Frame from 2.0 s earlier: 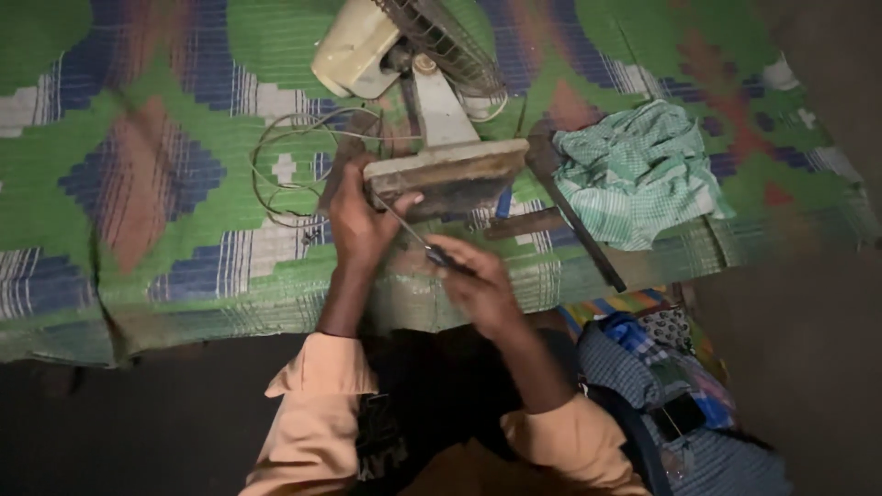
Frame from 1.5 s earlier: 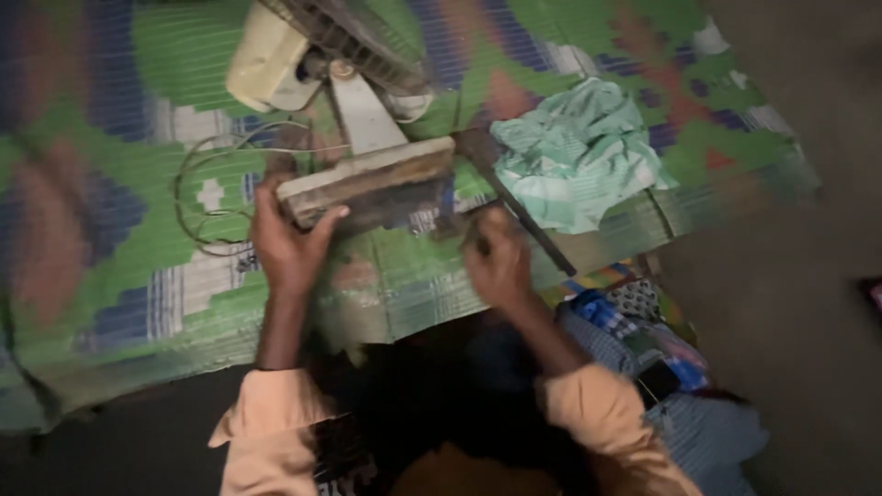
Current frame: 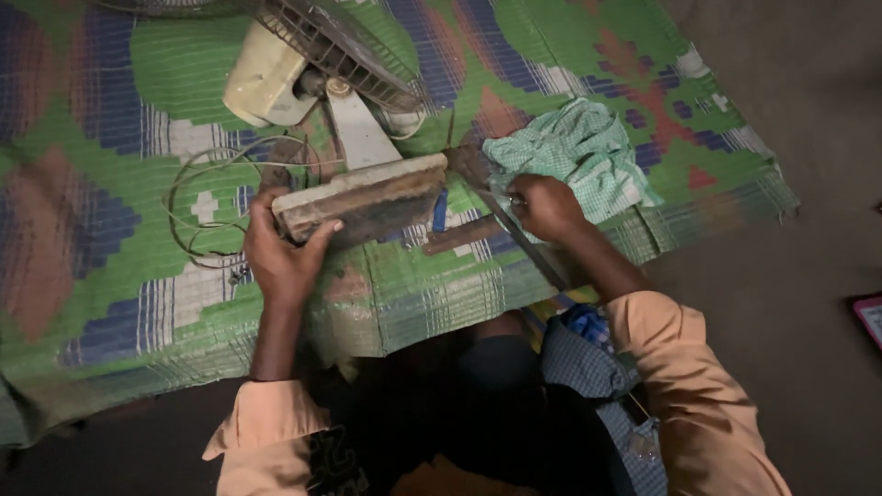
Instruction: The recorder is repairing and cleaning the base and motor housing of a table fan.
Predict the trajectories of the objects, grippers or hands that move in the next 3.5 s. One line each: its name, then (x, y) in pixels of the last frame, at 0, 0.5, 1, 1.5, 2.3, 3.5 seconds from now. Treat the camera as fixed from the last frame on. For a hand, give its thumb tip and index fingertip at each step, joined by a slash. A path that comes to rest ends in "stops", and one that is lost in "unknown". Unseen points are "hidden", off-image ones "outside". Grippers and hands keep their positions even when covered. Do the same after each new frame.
black-handled screwdriver: (507, 197) (605, 143) (416, 177) (348, 246) (385, 230) (420, 183)
green and white checked cloth: (571, 156) (560, 163) (534, 179) (518, 180) (530, 179) (540, 178)
left hand: (340, 222)/(282, 192) (334, 223)/(276, 193) (347, 221)/(313, 181) (345, 220)/(309, 189) (347, 218)/(310, 188) (349, 224)/(309, 196)
right hand: (519, 206)/(518, 195) (592, 154)/(597, 141) (404, 177)/(415, 164) (371, 217)/(340, 203) (409, 221)/(375, 193) (438, 198)/(425, 175)

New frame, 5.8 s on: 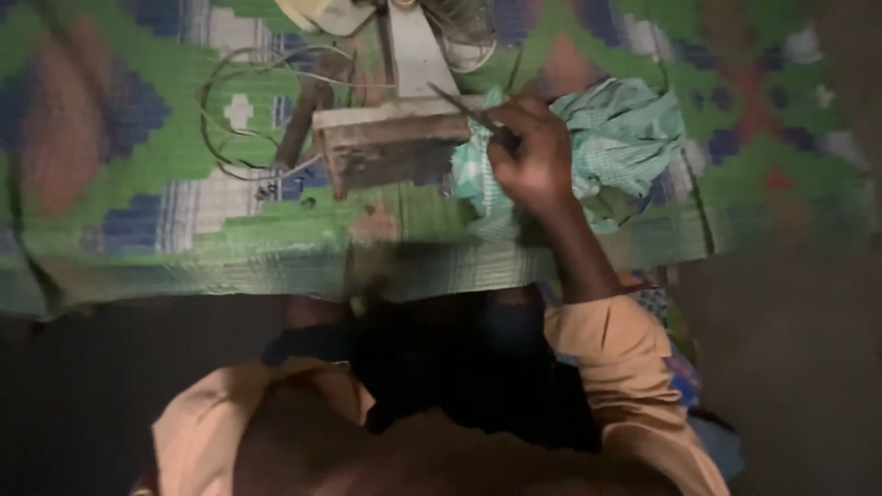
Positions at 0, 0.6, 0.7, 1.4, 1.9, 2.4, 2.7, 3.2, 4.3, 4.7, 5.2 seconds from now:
black-handled screwdriver: (485, 123) (515, 134) (474, 151) (471, 179) (428, 184) (440, 173) (457, 179) (447, 186) (500, 147) (466, 158) (502, 144)
green and white checked cloth: (593, 147) (601, 149) (600, 152) (589, 158) (580, 160) (579, 160) (576, 164) (577, 163) (591, 155) stops
right hand: (496, 151)/(487, 125) (523, 138)/(519, 100) (502, 151)/(491, 113) (488, 181)/(480, 155) (454, 178)/(447, 155) (445, 170)/(450, 151) (449, 172)/(459, 156) (441, 175)/(448, 153) (507, 156)/(499, 127) (484, 164)/(466, 128) (502, 155)/(497, 127)

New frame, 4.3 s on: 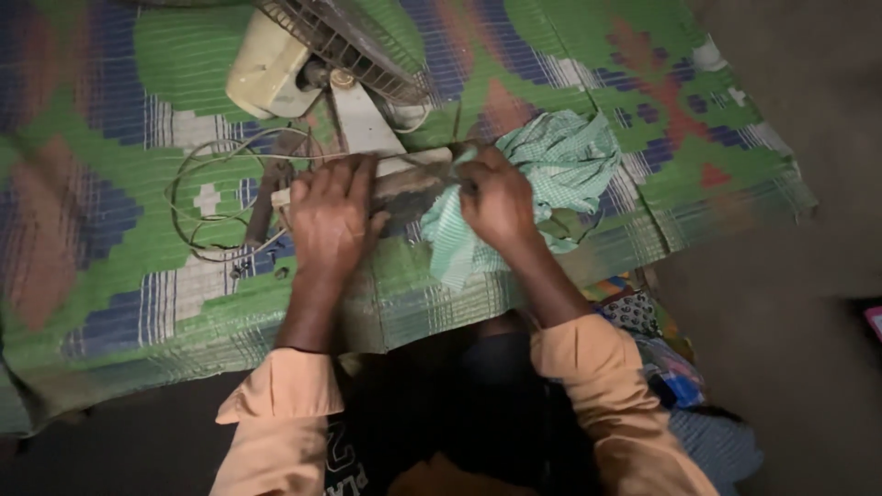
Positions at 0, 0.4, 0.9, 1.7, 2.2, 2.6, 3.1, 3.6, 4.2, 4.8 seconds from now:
black-handled screwdriver: (455, 185) (423, 200) (455, 182) (335, 221) (301, 234) (308, 260) (332, 277) (290, 291) (298, 283) (297, 282)
green and white checked cloth: (540, 179) (537, 182) (541, 181) (512, 197) (494, 206) (493, 203) (490, 213) (495, 210) stops
left hand: (383, 218)/(369, 153) (384, 222)/(370, 155) (386, 220)/(371, 153) (325, 235)/(288, 213) (317, 237)/(281, 209) (309, 252)/(270, 216) (329, 288)/(313, 271) (280, 281)/(292, 276) (293, 282)/(299, 281) (293, 280)/(302, 273)
right hand: (463, 192)/(449, 167) (442, 203)/(418, 174) (458, 191)/(447, 168) (363, 229)/(355, 203) (322, 237)/(303, 212) (329, 259)/(305, 237) (353, 299)/(342, 273) (361, 289)/(355, 266) (364, 285)/(362, 266) (363, 287)/(362, 267)

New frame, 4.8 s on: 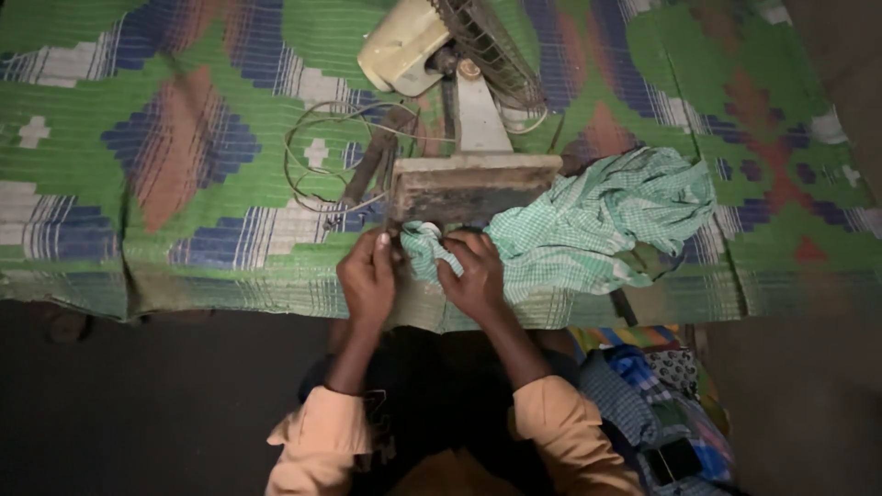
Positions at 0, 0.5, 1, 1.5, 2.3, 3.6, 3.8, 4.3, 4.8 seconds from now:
black-handled screwdriver: (387, 237) (385, 237) (394, 239) (413, 254) (410, 254) (397, 273) (377, 252) (387, 260) hidden
left hand: (386, 234)/(393, 230) (386, 242)/(386, 241) (394, 243)/(399, 243) (406, 242)/(421, 248) (404, 239)/(419, 246) (389, 248)/(405, 258) (376, 245)/(389, 250) (392, 229)/(389, 231) (398, 197)/(395, 188)

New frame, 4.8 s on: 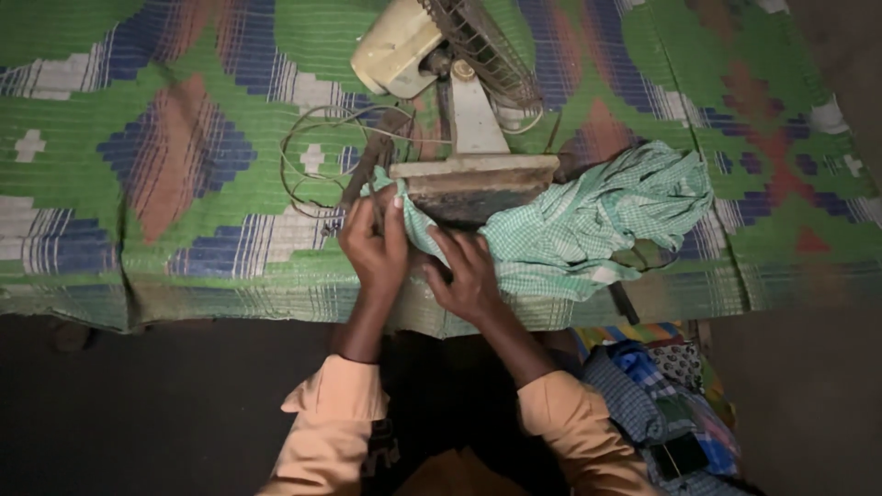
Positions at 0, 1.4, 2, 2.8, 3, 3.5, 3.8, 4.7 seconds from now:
black-handled screwdriver: hidden (421, 259) (480, 254) (558, 256) (560, 255) (570, 252) (576, 252) (563, 257)
green and white checked cloth: (587, 220) (611, 209) (649, 190) (643, 196) stops
left hand: (394, 199)/(391, 190) (424, 258)/(420, 245) (474, 255)/(483, 265) (538, 200)/(552, 130) (544, 196)/(542, 133) (549, 194)/(545, 134) stops
right hand: (428, 266)/(433, 227) (593, 210)/(590, 203) (578, 228)/(591, 208) (555, 280)/(568, 255) (558, 276)/(570, 250) (571, 267)/(578, 242) (578, 265)/(584, 240) (563, 264)/(568, 242)

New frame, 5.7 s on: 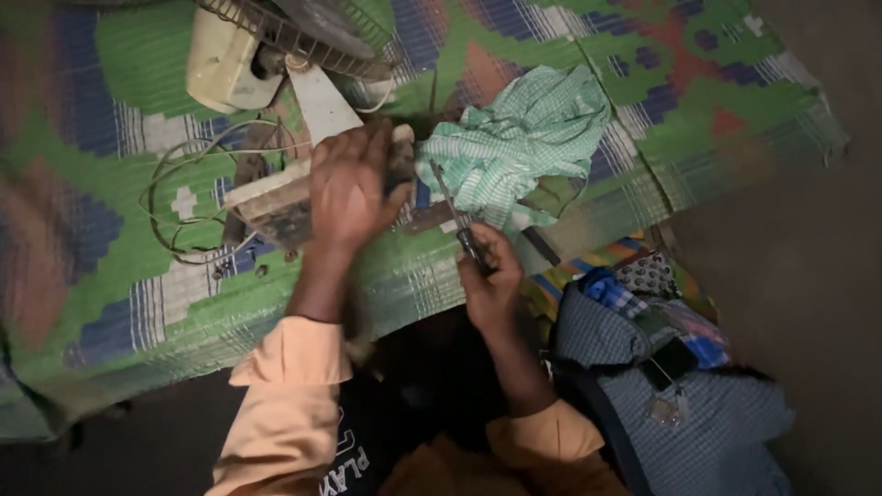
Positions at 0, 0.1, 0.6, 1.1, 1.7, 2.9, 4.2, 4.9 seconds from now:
black-handled screwdriver: (462, 231) (455, 231) (445, 234) (445, 233) (441, 238) (422, 235) stops
right hand: (466, 253)/(473, 227) (461, 254)/(468, 226) (450, 251)/(451, 228) (451, 250)/(448, 225) (445, 255)/(444, 231) (422, 261)/(423, 220) stops

